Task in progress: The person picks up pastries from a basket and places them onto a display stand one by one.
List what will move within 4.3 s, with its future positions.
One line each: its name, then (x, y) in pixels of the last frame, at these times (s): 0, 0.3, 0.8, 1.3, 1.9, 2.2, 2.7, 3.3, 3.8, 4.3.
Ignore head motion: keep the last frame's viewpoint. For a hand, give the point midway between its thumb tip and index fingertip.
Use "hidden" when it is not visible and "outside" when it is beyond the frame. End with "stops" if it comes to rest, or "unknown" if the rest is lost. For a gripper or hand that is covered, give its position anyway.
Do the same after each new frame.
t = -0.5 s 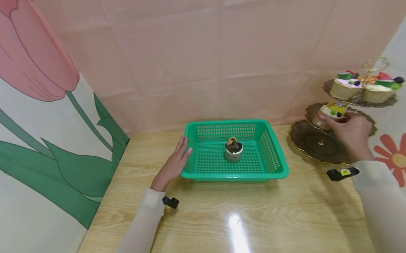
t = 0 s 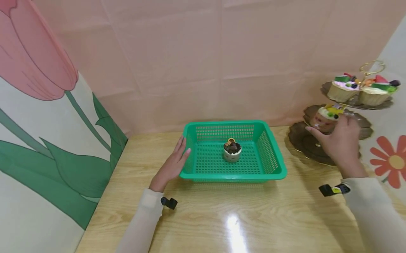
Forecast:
right hand: (331, 120) (306, 125) (267, 128) (249, 137) (243, 147) (243, 148) (242, 149) (241, 149) (241, 148) (238, 145)

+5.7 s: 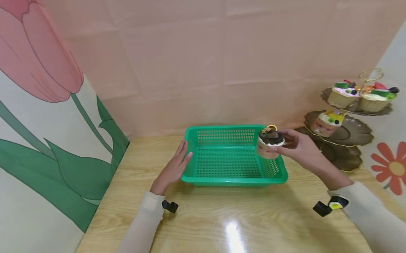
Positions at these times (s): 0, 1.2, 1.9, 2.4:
chocolate-topped cup cake: (270, 143) (345, 142) (360, 135) (359, 131)
right hand: (281, 141) (357, 139) (371, 131) (373, 127)

